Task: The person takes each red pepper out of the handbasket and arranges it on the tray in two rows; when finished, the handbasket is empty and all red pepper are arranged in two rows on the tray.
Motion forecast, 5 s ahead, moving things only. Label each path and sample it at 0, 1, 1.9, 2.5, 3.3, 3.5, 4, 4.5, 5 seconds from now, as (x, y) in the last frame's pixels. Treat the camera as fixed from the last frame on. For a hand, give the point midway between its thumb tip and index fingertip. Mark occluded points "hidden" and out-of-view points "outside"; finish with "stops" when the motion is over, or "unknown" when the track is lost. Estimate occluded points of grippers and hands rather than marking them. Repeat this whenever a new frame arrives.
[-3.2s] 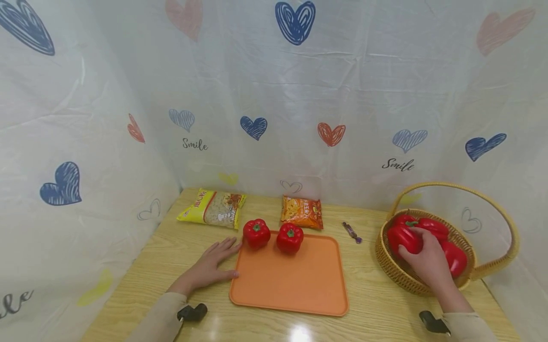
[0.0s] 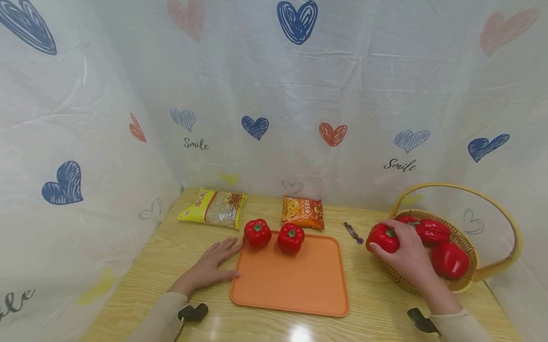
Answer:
red bell pepper: (383, 239) (347, 239) (327, 241) stops
right hand: (377, 238) (338, 239) (319, 242) (316, 243) (322, 243) (326, 243) (341, 242) (365, 240) (390, 234)

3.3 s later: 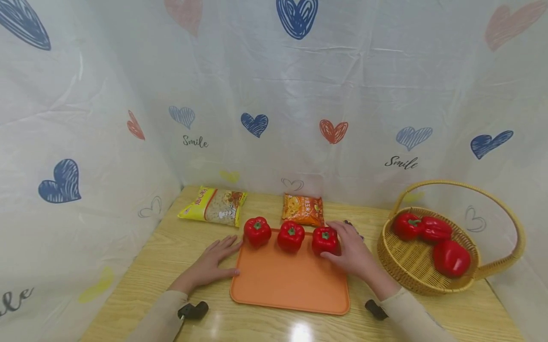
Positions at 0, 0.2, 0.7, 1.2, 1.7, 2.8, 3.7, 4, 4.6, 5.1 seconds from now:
red bell pepper: (408, 226) (408, 226) (408, 226) (408, 226) (408, 226) (407, 224) (402, 232) (402, 233) (405, 238) (408, 240)
right hand: (322, 241) (326, 241) (342, 241) (366, 238) (391, 232) (407, 222) (400, 232) (399, 233) (401, 237) (403, 238)

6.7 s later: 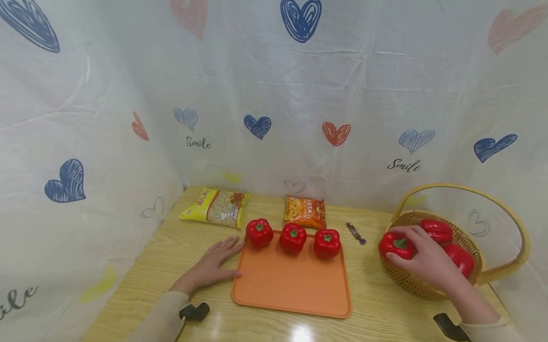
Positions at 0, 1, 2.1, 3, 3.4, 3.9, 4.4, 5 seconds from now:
red bell pepper: (396, 248) (349, 267) (302, 270) (271, 266) (263, 263) (259, 263) stops
right hand: (386, 248) (339, 269) (292, 274) (260, 270) (253, 266) (249, 267) (249, 266) (260, 265)

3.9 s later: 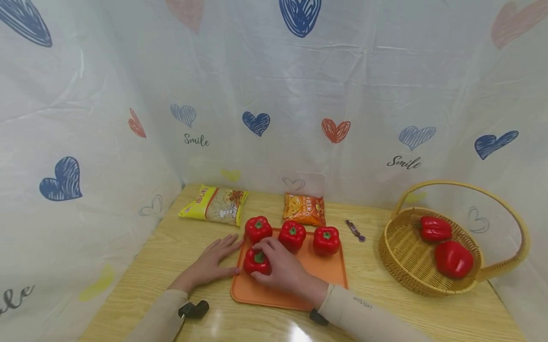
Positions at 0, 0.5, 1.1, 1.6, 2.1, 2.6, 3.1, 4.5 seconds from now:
red bell pepper: (454, 259) (454, 259) (454, 259) (454, 259) (454, 259) (454, 259) (454, 259) (445, 252)
right hand: (248, 265) (248, 264) (259, 263) (278, 260) (297, 255) (323, 250) (358, 242) (432, 240)

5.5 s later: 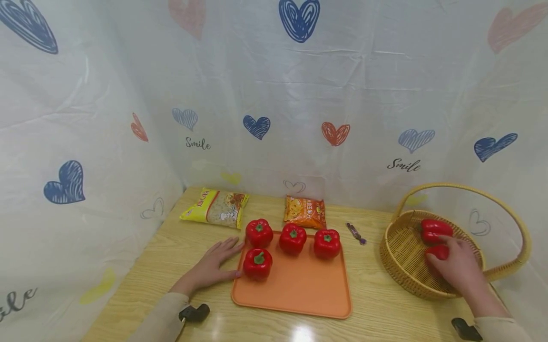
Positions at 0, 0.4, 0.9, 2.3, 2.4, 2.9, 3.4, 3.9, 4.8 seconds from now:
red bell pepper: (439, 257) (432, 260) (431, 260) (422, 255) (421, 254) (418, 248) (411, 244) (401, 243) (370, 252)
right hand: (437, 248) (431, 252) (429, 255) (421, 252) (421, 252) (419, 249) (413, 246) (403, 246) (372, 257)

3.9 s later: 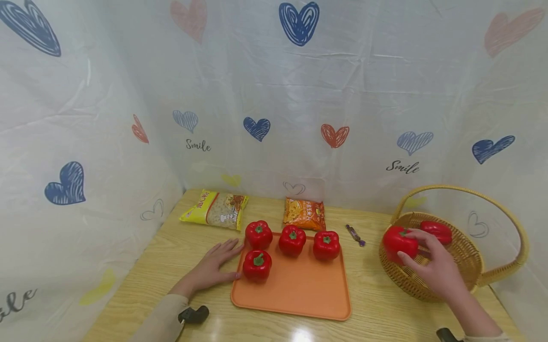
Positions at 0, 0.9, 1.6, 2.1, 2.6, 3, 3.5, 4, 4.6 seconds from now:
red bell pepper: (400, 244) (369, 253) (343, 262) (318, 265) (302, 266) (295, 268) stops
right hand: (402, 248) (371, 258) (342, 266) (317, 273) (300, 275) (293, 277) (291, 278) (291, 278) (298, 275)

